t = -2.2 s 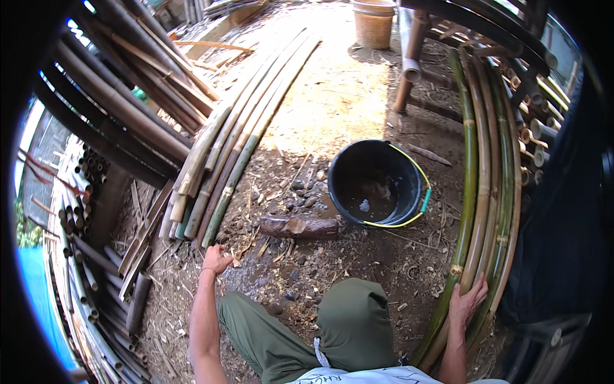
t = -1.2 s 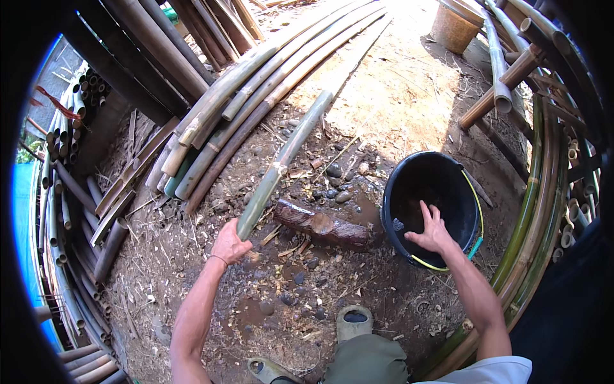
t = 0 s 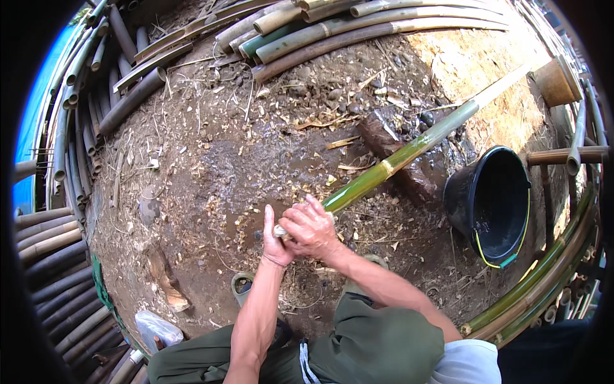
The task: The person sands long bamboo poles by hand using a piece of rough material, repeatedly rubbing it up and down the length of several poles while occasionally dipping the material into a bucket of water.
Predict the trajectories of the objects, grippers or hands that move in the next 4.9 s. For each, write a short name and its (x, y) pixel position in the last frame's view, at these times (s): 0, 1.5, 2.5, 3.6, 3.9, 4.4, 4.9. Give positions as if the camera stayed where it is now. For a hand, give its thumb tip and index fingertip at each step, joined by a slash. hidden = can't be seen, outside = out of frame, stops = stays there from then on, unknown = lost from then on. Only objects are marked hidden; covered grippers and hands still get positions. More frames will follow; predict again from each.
green bamboo pole: (413, 151) (400, 154) (361, 161) (352, 181) (357, 181) (372, 174) (356, 185)
rough scrubbing rag: (286, 230) (293, 236) (410, 136) (324, 205) (292, 217) (320, 208) (290, 224)
left hand: (268, 206)/(301, 203) (292, 227)/(304, 234) (268, 255)/(268, 230) (211, 296)/(212, 284) (258, 247)/(253, 229) (261, 262)/(252, 242) (256, 261)/(251, 251)
right hand: (285, 230)/(288, 223) (299, 233)/(299, 224) (438, 113)/(426, 100) (331, 197)/(336, 193) (299, 206)/(304, 204) (330, 192)/(332, 189) (294, 218)/(299, 212)

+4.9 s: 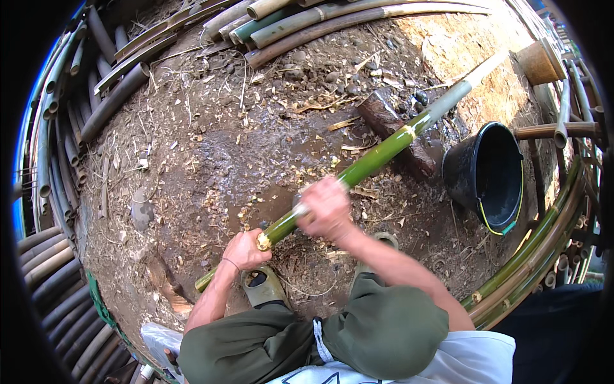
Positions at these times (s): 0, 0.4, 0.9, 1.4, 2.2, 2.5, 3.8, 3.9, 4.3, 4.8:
green bamboo pole: (369, 163) (360, 172) (360, 170) (368, 159) (349, 178) (335, 192) (330, 176) (330, 184) (328, 185) (324, 186)
rough scrubbing rag: (303, 209) (406, 131) (389, 142) (319, 202) (355, 158) (389, 135) (471, 137) (438, 123) (265, 222) (269, 225)
left hand: (267, 252)/(261, 243) (270, 248)/(259, 236) (268, 266)/(267, 260) (272, 263)/(264, 256) (281, 253)/(279, 252) (266, 264)/(259, 255) (240, 243)/(236, 228) (245, 241)/(240, 228) (244, 247)/(237, 233) (248, 248)/(243, 224)
right hand: (307, 202)/(312, 196) (396, 131)/(396, 131) (381, 143)/(382, 141) (324, 195)/(325, 191) (354, 162)/(356, 158) (388, 138)/(391, 129) (476, 121)/(471, 117) (434, 117)/(434, 113) (282, 216)/(276, 200) (280, 217)/(277, 205)

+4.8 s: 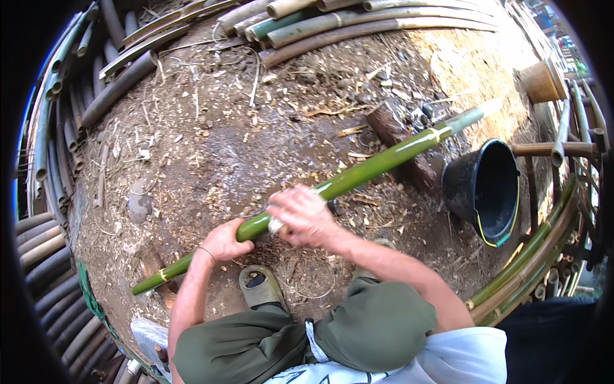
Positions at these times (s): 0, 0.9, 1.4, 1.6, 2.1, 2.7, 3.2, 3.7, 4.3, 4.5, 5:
green bamboo pole: (331, 189) (301, 211) (306, 207) (286, 220) (287, 220) (320, 200) (335, 191) (295, 219) (309, 207) (311, 208) (300, 215)
rough scrubbing rag: (276, 224) (315, 197) (324, 190) (293, 214) (295, 221) (358, 178) (292, 226) (303, 219) (373, 169) (365, 164) (331, 189)
left hand: (251, 245)/(246, 221) (265, 239)/(255, 221) (268, 247)/(263, 233) (262, 247)/(254, 233) (262, 245)/(254, 232) (275, 241)/(268, 230) (279, 249)/(271, 231) (280, 239)/(270, 227) (239, 264)/(221, 250) (244, 262)/(233, 244) (250, 254)/(241, 238)
right hand: (287, 217)/(286, 204) (327, 189)/(328, 183) (336, 185)/(334, 180) (305, 213)/(300, 201) (308, 214)/(301, 202) (362, 178)/(362, 166) (305, 219)/(300, 203) (311, 214)/(309, 201) (365, 168)/(366, 163) (366, 163)/(368, 161) (339, 182)/(340, 178)

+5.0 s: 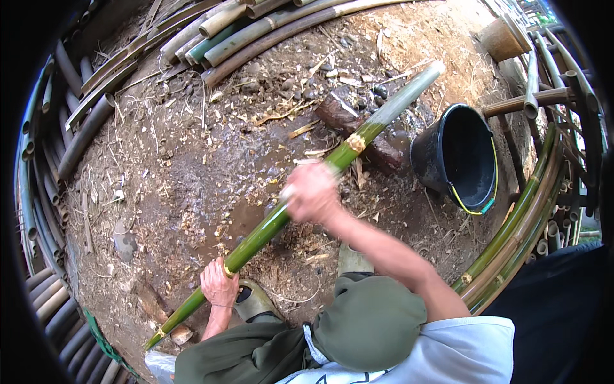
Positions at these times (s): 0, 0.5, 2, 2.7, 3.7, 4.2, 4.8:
green bamboo pole: (272, 224) (276, 217) (287, 196) (267, 226) (272, 226) stops
rough scrubbing rag: (289, 194) (305, 174) hidden (384, 100) (369, 109) (339, 157) (316, 174)
left hand: (234, 271)/(221, 258) (235, 272)/(229, 259) (222, 284)/(206, 258) (223, 283)/(215, 270) (252, 263)/(251, 257) (249, 260)/(236, 241) (236, 281)/(233, 268)
right hand: (295, 185)/(295, 180) (312, 172)/(316, 170) (418, 147)/(422, 144) (372, 113)/(378, 103) (366, 111)/(371, 108) (330, 154)/(331, 148) (311, 176)/(313, 171)

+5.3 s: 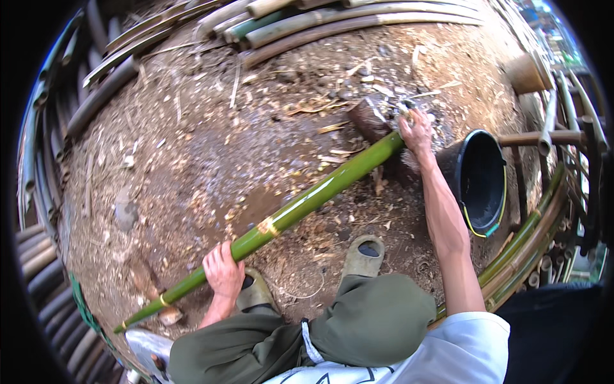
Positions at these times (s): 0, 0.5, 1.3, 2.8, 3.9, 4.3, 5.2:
green bamboo pole: (275, 224) (294, 211) (300, 205) (304, 126) (552, 335) (500, 381) (535, 257)
rough scrubbing rag: (407, 115) (263, 227) (266, 224) hidden (455, 176) stops
left hand: (238, 259)/(227, 241) (233, 269)/(231, 250) (247, 253)/(250, 239) (149, 228)/(145, 208) unknown
right hand: (399, 119)/(404, 116) (251, 244)/(249, 231) (255, 236)/(257, 222) (475, 170)/(495, 156) outside outside (442, 323)/(456, 329)

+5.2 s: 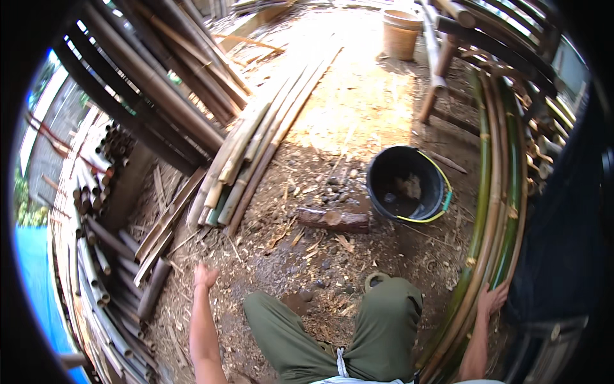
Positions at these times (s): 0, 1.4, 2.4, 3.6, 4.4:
rough scrubbing rag: (410, 185) (410, 185) (306, 271) (296, 321) (312, 281)
pale yellowish bamboo pole: (244, 142) (308, 224) (315, 243) (320, 242) (322, 238)
left hand: (214, 269)/(201, 264) (296, 332)/(283, 320) (263, 314)/(288, 308) (286, 319)/(297, 316) (296, 321)/(308, 326)
right hand: (487, 284)/(505, 278) (393, 193)/(403, 168) (301, 276)/(300, 269) (297, 321)/(292, 315) (308, 282)/(307, 276)

